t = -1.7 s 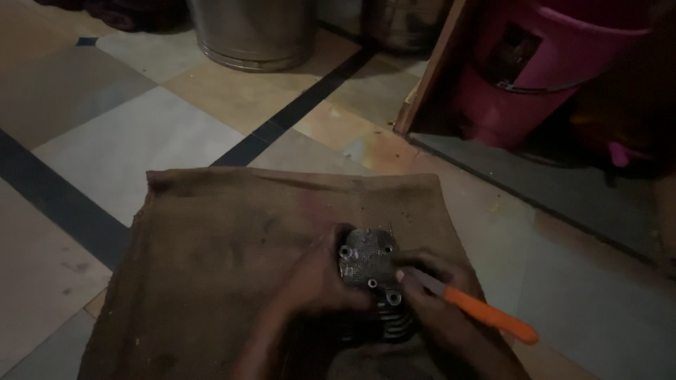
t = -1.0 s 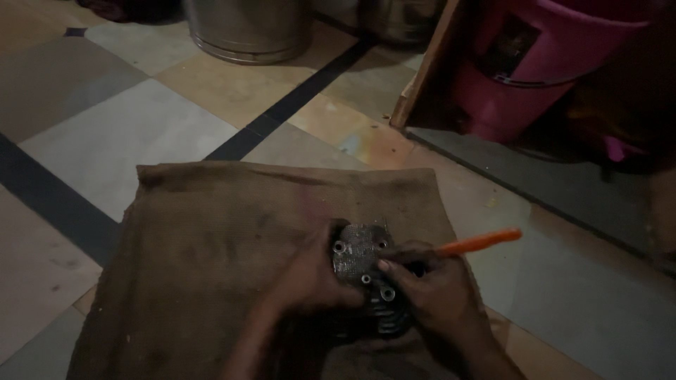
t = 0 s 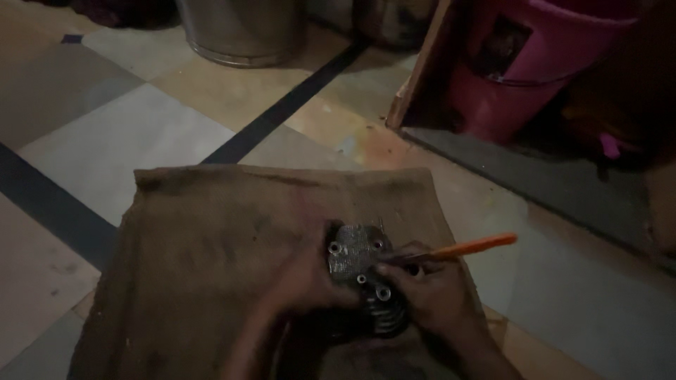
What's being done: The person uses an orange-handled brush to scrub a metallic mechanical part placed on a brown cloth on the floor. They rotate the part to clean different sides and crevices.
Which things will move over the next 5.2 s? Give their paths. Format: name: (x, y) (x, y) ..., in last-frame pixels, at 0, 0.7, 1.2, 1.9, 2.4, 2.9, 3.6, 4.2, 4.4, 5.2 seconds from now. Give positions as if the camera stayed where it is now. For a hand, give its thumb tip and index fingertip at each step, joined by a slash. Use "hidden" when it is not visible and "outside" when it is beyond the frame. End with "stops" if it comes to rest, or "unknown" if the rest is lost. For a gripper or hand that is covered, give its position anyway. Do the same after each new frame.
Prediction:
orange-handled scraping tool: (448, 252) (464, 253) (451, 232) (453, 232) (460, 235) (438, 230) (447, 223) (435, 229) (460, 251) (415, 229)
right hand: (387, 273)/(389, 271) (394, 270)/(396, 270) (397, 266)/(403, 262) (399, 257)/(400, 263) (394, 252)/(396, 256) (389, 252)/(392, 254) (400, 248)/(405, 249) (376, 250)/(379, 247) (391, 258)/(399, 255) (364, 259)/(366, 259)

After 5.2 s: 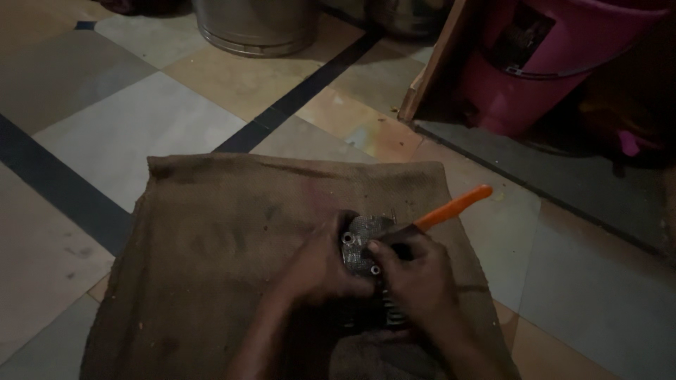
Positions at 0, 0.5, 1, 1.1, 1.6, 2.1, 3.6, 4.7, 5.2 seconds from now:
orange-handled scraping tool: (429, 221) (414, 212) (410, 213) (420, 211) (425, 219) (427, 221) (433, 238) (442, 241) (421, 236)
left hand: (368, 289)/(355, 220) (369, 292)/(354, 220) (368, 287)/(357, 224) (369, 289)/(356, 220) (370, 288)/(357, 220) (371, 289)/(355, 217) (363, 289)/(352, 219) (364, 292)/(356, 219) (343, 308)/(347, 211)
right hand: (375, 250)/(377, 250) (377, 250)/(375, 241) (370, 250)/(371, 242) (374, 244)/(376, 239) (374, 248)/(374, 244) (375, 251)/(374, 248) (369, 264)/(372, 259) (367, 264)/(372, 261) (363, 258)/(365, 253)

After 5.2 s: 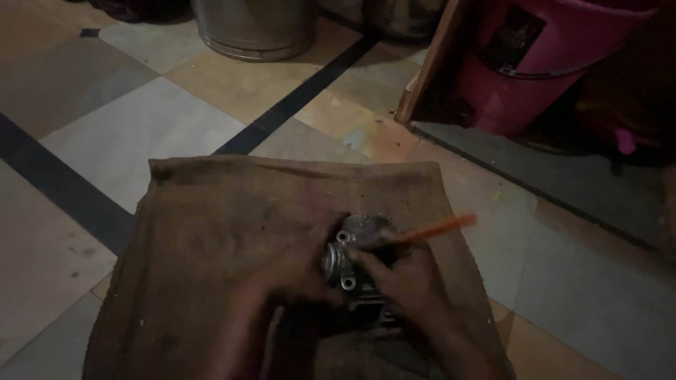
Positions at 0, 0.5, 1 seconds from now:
orange-handled scraping tool: (414, 233) (403, 224) (398, 229)
right hand: (358, 256)/(361, 251) (351, 259)/(353, 252) (350, 265)/(353, 262)

